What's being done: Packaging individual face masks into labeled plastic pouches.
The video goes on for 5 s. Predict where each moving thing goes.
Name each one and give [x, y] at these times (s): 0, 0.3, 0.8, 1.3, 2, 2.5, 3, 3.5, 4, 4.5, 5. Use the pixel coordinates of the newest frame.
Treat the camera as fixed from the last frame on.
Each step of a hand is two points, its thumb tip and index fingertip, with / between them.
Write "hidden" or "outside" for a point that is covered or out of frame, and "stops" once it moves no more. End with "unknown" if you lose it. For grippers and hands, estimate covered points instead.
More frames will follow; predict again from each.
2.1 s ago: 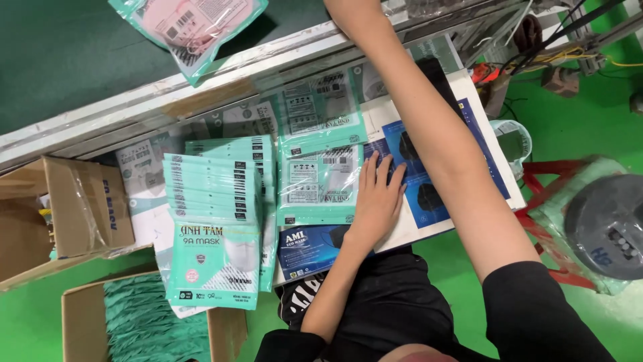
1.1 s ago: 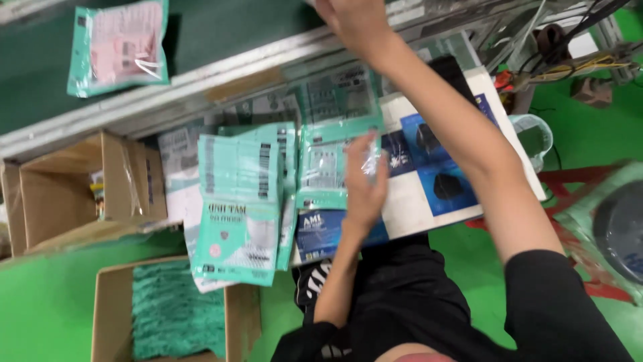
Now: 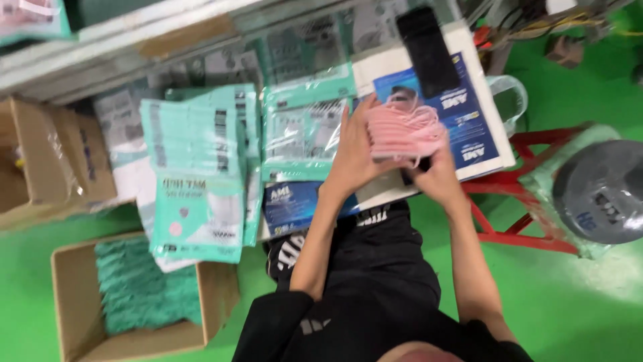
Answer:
stack of pink face masks: [404, 131] [410, 139] [454, 124] [433, 154] [378, 210] [443, 166] [422, 148] [368, 148] [382, 132] hidden hidden
teal plastic mask pouch: [306, 62] [306, 62] [306, 62] [309, 53] [331, 106] [355, 113] [353, 117] [354, 122] [384, 132] [401, 214] [365, 196]
left hand: [406, 167]/[373, 102] [411, 172]/[394, 116] [412, 157]/[401, 127] [310, 103]/[315, 93] [306, 130]/[319, 108] [390, 160]/[393, 136] [397, 148]/[400, 128] [404, 184]/[412, 163] [423, 185]/[426, 165] [391, 203]/[392, 183] [395, 208]/[398, 197]
right hand: [396, 165]/[420, 125] [404, 162]/[419, 122] [446, 149]/[454, 126] [434, 176]/[450, 149] [406, 218]/[385, 199] [429, 171]/[441, 130] [417, 157]/[421, 132] [403, 162]/[404, 131] [419, 152]/[410, 128] [426, 201]/[420, 189] [424, 203]/[416, 187]

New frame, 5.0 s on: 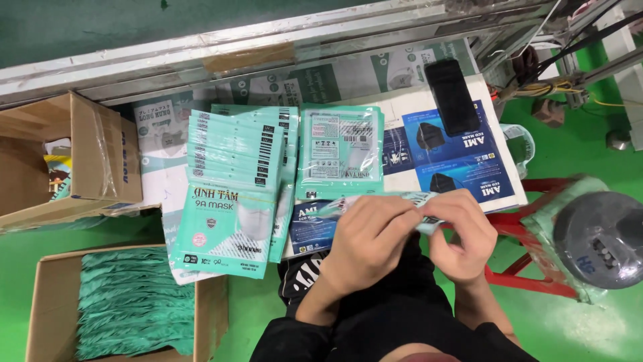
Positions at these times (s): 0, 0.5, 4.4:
teal plastic mask pouch: [387, 206] [403, 215] [111, 37]
left hand: [409, 222]/[415, 211] [395, 225]/[399, 217] [412, 170]/[414, 150]

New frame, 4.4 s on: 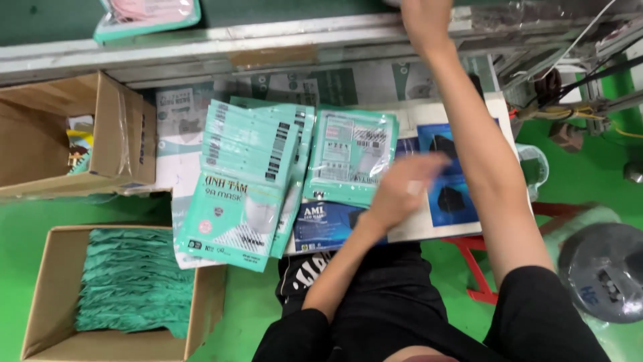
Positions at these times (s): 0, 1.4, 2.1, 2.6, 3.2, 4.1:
stack of pink face masks: hidden [436, 172] [441, 201] [444, 233] [398, 260] [418, 235]
teal plastic mask pouch: [352, 156] [352, 156] [352, 156] [354, 152] [391, 190] [373, 187]
left hand: [430, 184]/[435, 165] [436, 208]/[421, 143] [418, 235]/[409, 198] [332, 195]/[344, 181] [359, 196]/[374, 181] [402, 222]/[408, 208]

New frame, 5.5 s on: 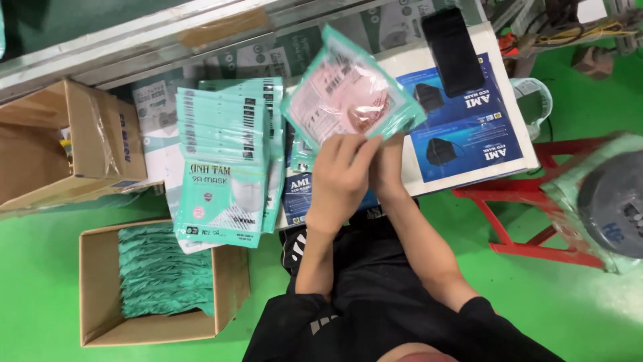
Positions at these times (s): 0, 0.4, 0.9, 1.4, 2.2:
teal plastic mask pouch: [350, 99] [353, 106] [373, 173] [368, 182] [359, 179]
left hand: [358, 149]/[366, 132] [361, 150]/[360, 138] [364, 171]/[361, 158] [367, 182]/[363, 175] [353, 182]/[346, 175]
right hand: [359, 124]/[366, 109] [370, 128]/[378, 112] [400, 172]/[389, 156] [395, 179]/[384, 166] [396, 174]/[391, 164]

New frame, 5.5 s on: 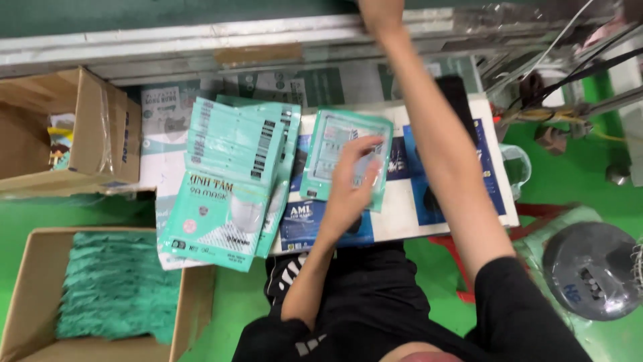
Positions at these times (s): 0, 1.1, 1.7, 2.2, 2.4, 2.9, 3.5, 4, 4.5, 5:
stack of pink face masks: hidden [422, 194] [419, 199] [417, 203] [435, 200] [422, 235] [388, 288] [373, 274] [455, 271] [403, 216]
teal plastic mask pouch: [344, 156] [344, 156] [344, 156] [344, 156] [344, 156] [366, 182] [345, 162] [371, 198] [366, 168] [349, 187]
left hand: [383, 173]/[384, 153] [409, 220]/[415, 180] [412, 217]/[405, 152] [399, 235]/[408, 217] [381, 228]/[382, 209] [328, 226]/[346, 209] [345, 214]/[361, 198] [348, 217]/[368, 206] [359, 209]/[382, 187] [391, 235]/[398, 213]

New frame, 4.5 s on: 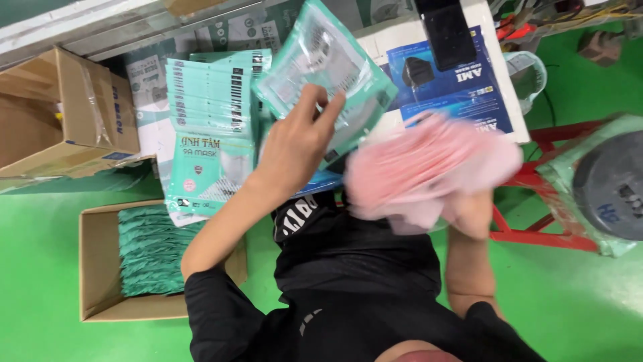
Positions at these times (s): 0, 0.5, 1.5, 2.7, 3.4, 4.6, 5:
stack of pink face masks: [427, 169] [387, 134] [405, 107] hidden hidden [386, 54] outside
teal plastic mask pouch: [327, 80] [320, 109] [411, 103] [394, 138] [400, 121] [380, 46] outside
left hand: [323, 123]/[338, 92] [368, 150]/[369, 124] [433, 162]/[438, 148] [383, 139]/[385, 126] [378, 127]/[374, 115] [302, 94]/[302, 93] [328, 84]/[335, 80]
right hand: [400, 179]/[404, 144] [389, 146]/[388, 125] [431, 134]/[447, 113] [420, 138]/[417, 124] [425, 124]/[421, 110] [412, 41]/[424, 8] outside

